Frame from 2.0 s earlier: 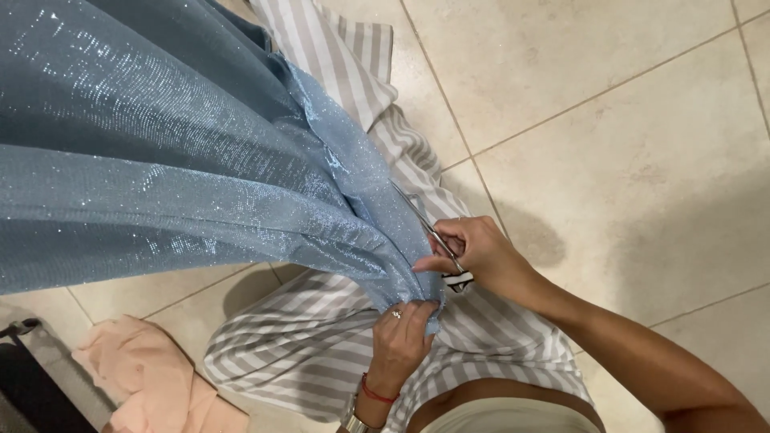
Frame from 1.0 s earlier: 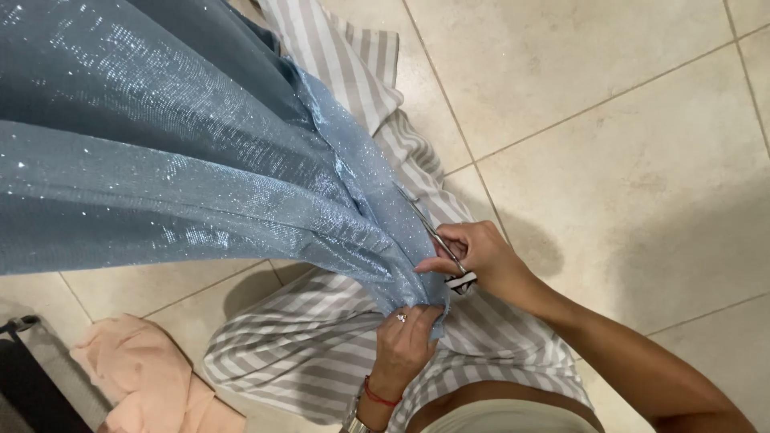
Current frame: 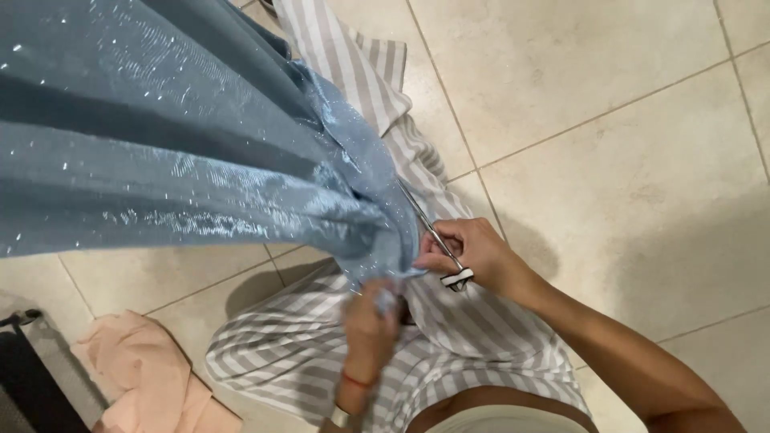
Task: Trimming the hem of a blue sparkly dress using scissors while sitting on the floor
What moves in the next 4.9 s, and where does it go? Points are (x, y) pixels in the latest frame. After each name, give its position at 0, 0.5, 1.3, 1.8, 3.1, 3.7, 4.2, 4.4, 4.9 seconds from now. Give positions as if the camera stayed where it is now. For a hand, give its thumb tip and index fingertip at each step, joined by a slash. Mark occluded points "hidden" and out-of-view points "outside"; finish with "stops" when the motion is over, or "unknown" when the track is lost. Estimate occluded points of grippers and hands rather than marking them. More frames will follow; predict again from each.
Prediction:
metal scissors: (437, 237) (380, 241) (385, 261) (385, 268) (378, 268) (299, 139) (317, 3) outside outside
blue sparkly dress: (186, 142) (85, 99) (157, 154) (165, 152) (123, 197) (117, 207) (116, 144) (19, 77) hidden
left hand: (390, 290)/(389, 286) (306, 217)/(301, 199) (287, 201)/(293, 170) (271, 152)/(284, 136) (287, 206)/(274, 217) (305, 275)/(310, 270) (264, 246)/(262, 234) (151, 217)/(146, 207) unknown
right hand: (413, 266)/(424, 261) (360, 259)/(362, 234) (369, 283)/(374, 264) (371, 288)/(376, 270) (368, 291)/(372, 275) (291, 148)/(304, 132) outside outside (241, 87)/outside

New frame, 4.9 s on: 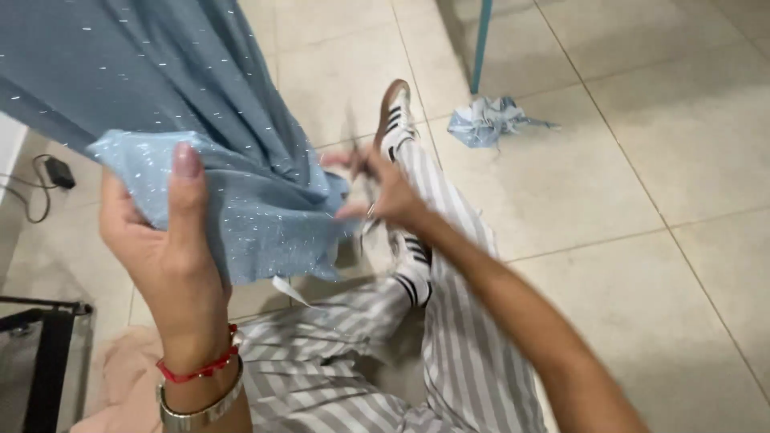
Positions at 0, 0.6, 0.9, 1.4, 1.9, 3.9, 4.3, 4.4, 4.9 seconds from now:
metal scissors: (361, 174) (386, 135) (440, 37) (435, 192) (431, 128) (504, 257) (386, 202) (369, 201) (383, 150)
blue sparkly dress: (186, 120) (119, 176) (216, 170) (284, 212) (277, 193) (289, 212) (271, 244) (264, 245) (267, 233)
left hand: (183, 156)/(182, 156) outside (360, 376)/(314, 335) (386, 416)/(394, 401) (426, 420)/(431, 415) outside outside outside outside
right hand: (336, 210)/(346, 164) (375, 137)/(376, 127) (404, 61)/(418, 48) (424, 200)/(431, 200) (436, 114)/(416, 130) (485, 261)/(487, 255) (374, 222)/(386, 206) (360, 219)/(373, 201) (376, 153)/(379, 148)

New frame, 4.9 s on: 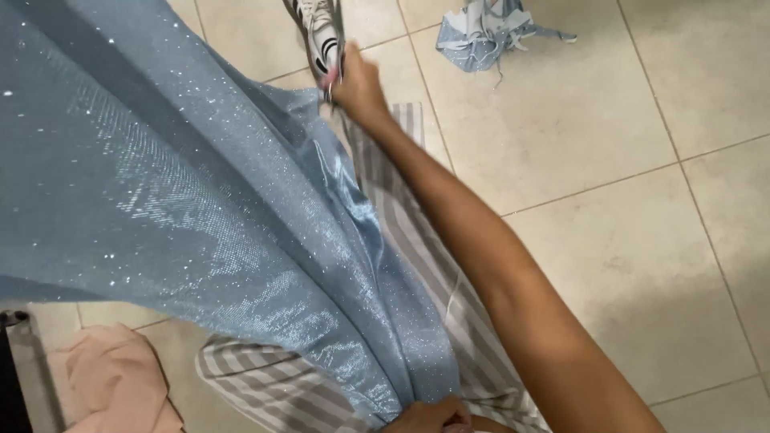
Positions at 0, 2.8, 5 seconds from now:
metal scissors: (337, 66) (381, 126) (410, 50)
blue sparkly dress: (199, 192) (184, 206) (109, 29)
left hand: (456, 427)/(463, 421) (366, 369)/(376, 365) unknown
right hand: (327, 71)/(331, 63) (361, 149)/(366, 136) (394, 60)/(389, 49)

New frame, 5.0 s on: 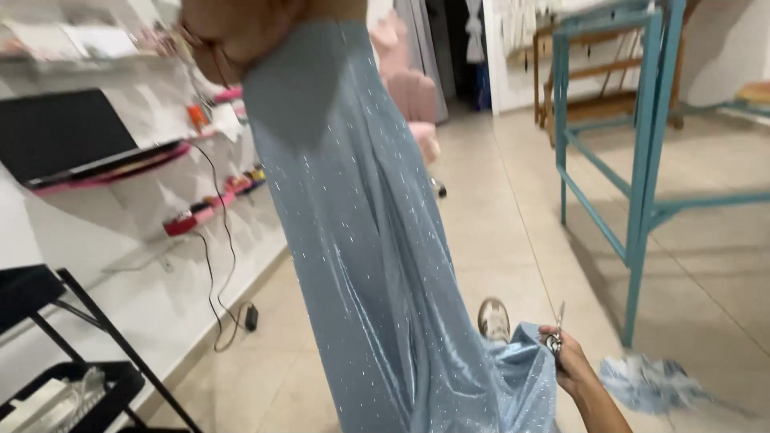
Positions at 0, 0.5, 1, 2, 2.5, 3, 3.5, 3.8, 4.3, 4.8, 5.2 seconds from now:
metal scissors: (557, 334) (559, 336) (547, 333) outside outside outside outside outside outside outside outside
blue sparkly dress: (379, 259) (383, 259) (393, 276) (450, 404) (444, 412) (446, 429) outside stops
right hand: (543, 336)/(540, 328) (552, 349)/(544, 343) (536, 350)/(543, 340) outside outside outside outside outside outside outside outside

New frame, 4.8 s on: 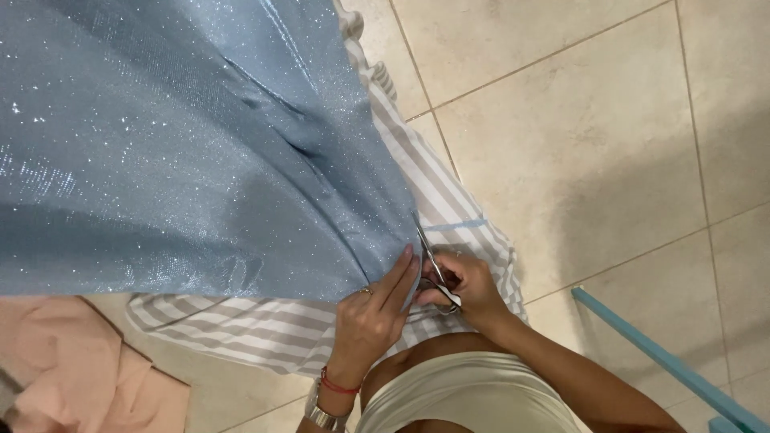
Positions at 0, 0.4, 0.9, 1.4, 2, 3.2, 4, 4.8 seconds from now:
metal scissors: (434, 267) (434, 265) (434, 259) (431, 246) (428, 242) (432, 279) (428, 231) (419, 241)
left hand: (409, 291)/(412, 260) (403, 289)/(413, 262) (399, 287)/(414, 265) (402, 290)/(414, 277) (398, 294)/(412, 275) (397, 297)/(416, 272) (399, 299)/(413, 280) (398, 302)/(410, 285)
right hand: (415, 306)/(425, 280) (415, 304)/(426, 280) (413, 294)/(430, 277) (409, 281)/(430, 272) (409, 273)/(426, 267) (413, 324)/(432, 299) (406, 269)/(419, 250) (398, 279)/(423, 265)

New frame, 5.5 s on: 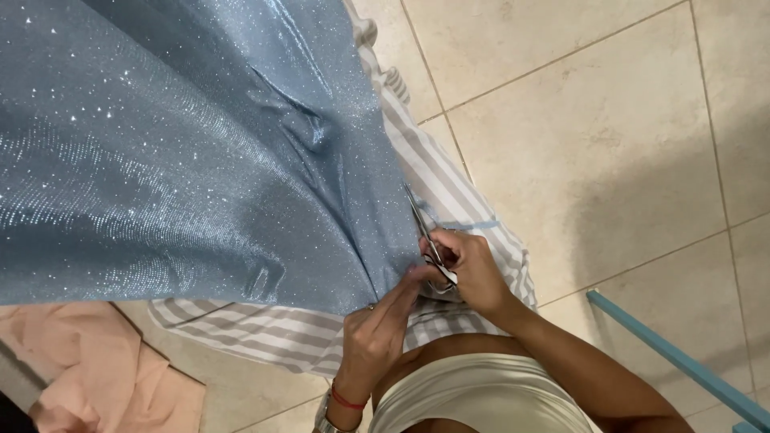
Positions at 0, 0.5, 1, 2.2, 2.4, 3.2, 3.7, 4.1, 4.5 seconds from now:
metal scissors: (427, 241) (426, 235) (422, 226) (417, 223) (414, 216) (415, 220) (448, 208) (557, 10) outside
blue sparkly dress: (205, 154) (202, 151) (197, 152) (183, 142) (179, 144) (163, 136) (164, 125) (180, 115) (114, 139)
thin blue fabric strip: (467, 225) (467, 225) (467, 225) (467, 225) (467, 225) (467, 225) (430, 173) hidden hidden
left hand: (406, 304)/(416, 286) (403, 307)/(413, 286) (401, 310)/(414, 286) (404, 315)/(415, 289) (405, 317)/(415, 291) (404, 317)/(411, 290) (388, 308)/(402, 282) (366, 307)/(380, 279) (398, 275)/(367, 251)
right hand: (411, 274)/(425, 261) (406, 270)/(422, 261) (399, 263)/(424, 255) (393, 258)/(424, 252) (389, 254)/(422, 248) (389, 253)/(416, 250) (424, 220)/(442, 190) (522, 15)/(537, 10) outside

